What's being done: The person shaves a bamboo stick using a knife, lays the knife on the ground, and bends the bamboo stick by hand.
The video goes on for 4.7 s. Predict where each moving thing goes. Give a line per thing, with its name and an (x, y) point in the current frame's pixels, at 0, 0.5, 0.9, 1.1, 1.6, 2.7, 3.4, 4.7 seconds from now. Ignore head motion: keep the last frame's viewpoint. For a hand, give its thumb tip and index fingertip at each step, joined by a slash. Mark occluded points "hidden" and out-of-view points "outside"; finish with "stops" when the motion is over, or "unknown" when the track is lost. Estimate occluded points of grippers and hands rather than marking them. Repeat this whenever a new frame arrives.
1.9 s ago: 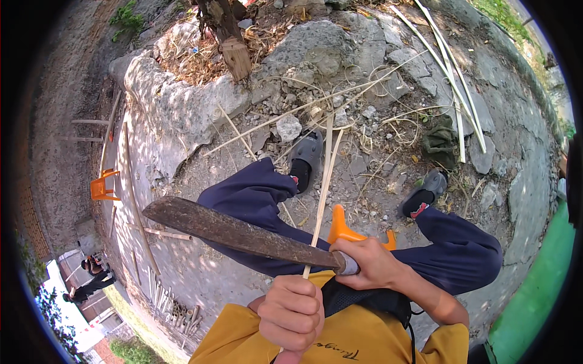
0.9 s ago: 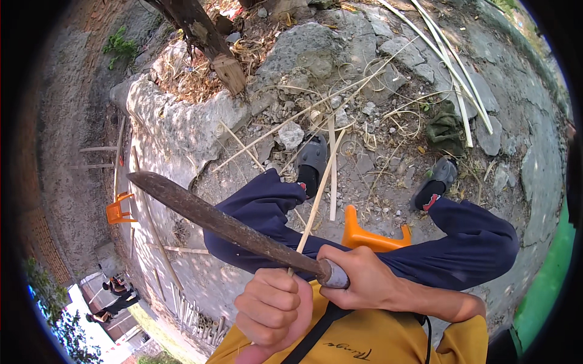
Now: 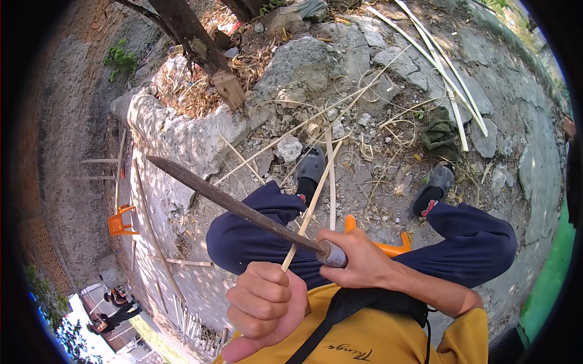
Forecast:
rusty machete knife: (255, 216) (276, 197) (292, 175) (295, 166) (285, 175) (300, 151) (292, 158) (278, 164)
long thin bamboo stick: (287, 262) (288, 256) (283, 255) (276, 255) (257, 247) (206, 255) (236, 239) (244, 239)
left hand: (220, 352)/(275, 318) (221, 353)/(275, 315) (215, 345)/(268, 311) (206, 342)/(260, 311) (179, 308)/(234, 294) (157, 262)/(211, 258) (228, 212)/(266, 215) (231, 232)/(267, 225)
right hand: (324, 262)/(321, 243) (335, 243)/(333, 229) (335, 219)/(335, 208) (332, 217)/(331, 205) (319, 229)/(319, 214) (322, 195)/(325, 189) (325, 205)/(328, 196) (315, 209)/(316, 196)

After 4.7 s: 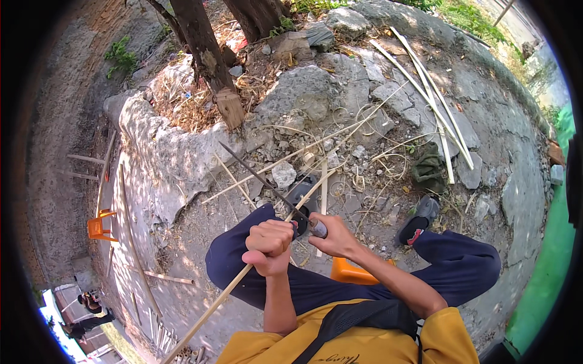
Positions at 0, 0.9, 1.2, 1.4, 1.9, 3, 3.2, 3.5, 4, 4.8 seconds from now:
rusty machete knife: (277, 192) (281, 186) (286, 182) (273, 186) (281, 184) (295, 176) (291, 177) (292, 176) (306, 179) (323, 206)
long thin bamboo stick: (251, 266) (255, 268) (261, 265) (254, 269) (253, 265) (251, 259) (255, 260) (252, 260) (264, 261) (297, 293)
left hand: (242, 260)/(271, 252) (249, 260)/(276, 252) (248, 254)/(276, 250) (242, 257)/(271, 250) (246, 254)/(274, 250) (247, 245)/(271, 246) (251, 245)/(275, 246) (248, 246)/(273, 247) (263, 246)/(281, 245) (311, 284)/(307, 269)
right hand: (311, 237)/(312, 224) (310, 230)/(312, 220) (310, 225)/(313, 217) (309, 228)/(311, 220) (312, 223)/(314, 215) (318, 214)/(320, 207) (318, 214)/(321, 207) (316, 214)/(318, 205) (327, 214)/(331, 208) (344, 237)/(346, 230)

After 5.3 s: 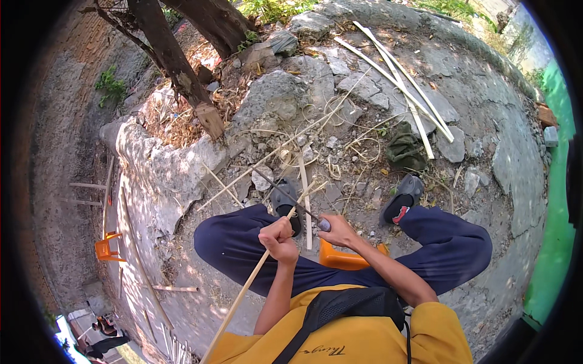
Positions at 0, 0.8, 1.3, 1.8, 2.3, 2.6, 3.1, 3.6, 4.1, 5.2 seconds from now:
rusty machete knife: (293, 200) (268, 191) (277, 189) (284, 184) (294, 185) (280, 185) (298, 179) (301, 179) (312, 194) (316, 199)
long thin bamboo stick: (265, 256) (251, 239) (260, 240) (260, 242) (261, 241) (257, 243) (264, 238) (252, 232) (241, 232) (226, 150)
left hand: (257, 234)/(278, 239) (239, 217)/(263, 225) (251, 215)/(274, 226) (251, 219)/(274, 229) (251, 218)/(273, 230) (249, 219)/(274, 229) (257, 216)/(280, 228) (243, 213)/(268, 225) (231, 211)/(258, 223) (243, 143)/(260, 168)
right hand: (320, 230)/(323, 222) (296, 227)/(298, 217) (304, 225)/(305, 219) (304, 217)/(306, 210) (306, 212)/(310, 209) (303, 215)/(306, 211) (310, 209)/(313, 204) (313, 209)/(316, 204) (324, 223)/(327, 219) (327, 222)/(331, 224)

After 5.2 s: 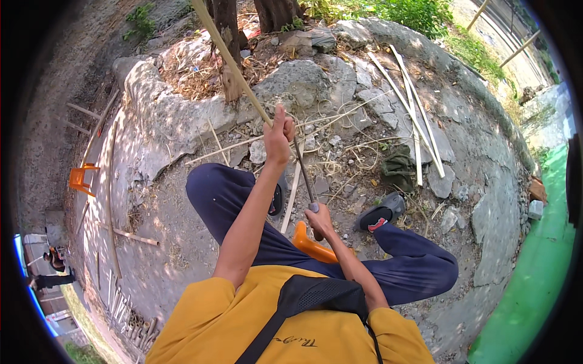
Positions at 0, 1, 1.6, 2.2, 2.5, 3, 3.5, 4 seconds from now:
rusty machete knife: (308, 185) (324, 191) (318, 193) (322, 192) (331, 189) (328, 203) stops
long thin bamboo stick: (256, 103) (280, 92) (264, 100) (255, 93) (258, 77) (254, 50) (290, 45) (299, 42)
left hand: (275, 102)/(278, 131) (288, 93)/(289, 120) (278, 95)/(278, 120) (274, 98)/(275, 124) (277, 99)/(280, 110) (276, 61)/(293, 59) (322, 66)/(330, 69) (355, 105)/(358, 109)
right hand: (310, 210)/(312, 214) (325, 215)/(328, 220) (323, 216)/(325, 220) (326, 215)/(328, 218) (330, 213)/(336, 210) (340, 177)/(352, 164) (408, 145)/(405, 154) (397, 158)/(390, 162)

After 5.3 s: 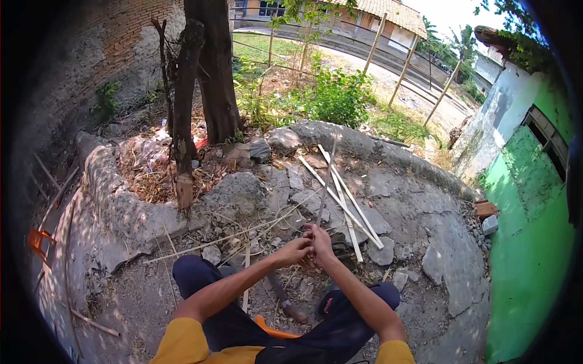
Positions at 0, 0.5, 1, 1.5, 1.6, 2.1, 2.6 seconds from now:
long thin bamboo stick: (326, 185) (316, 182) (524, 220) (342, 119) (324, 139) (344, 155) hidden
left hand: (313, 246)/(314, 250) (308, 244)/(305, 247) (305, 263)/(302, 253) (302, 264)/(301, 246) (300, 263)/(300, 245) (304, 268)/(298, 256) (306, 277)/(296, 268)
right hand: (314, 221)/(305, 222) (315, 219)/(308, 218) (498, 224)/(482, 203) (339, 195)/(333, 203) (330, 195)/(325, 203) (345, 203)/(333, 205) unknown

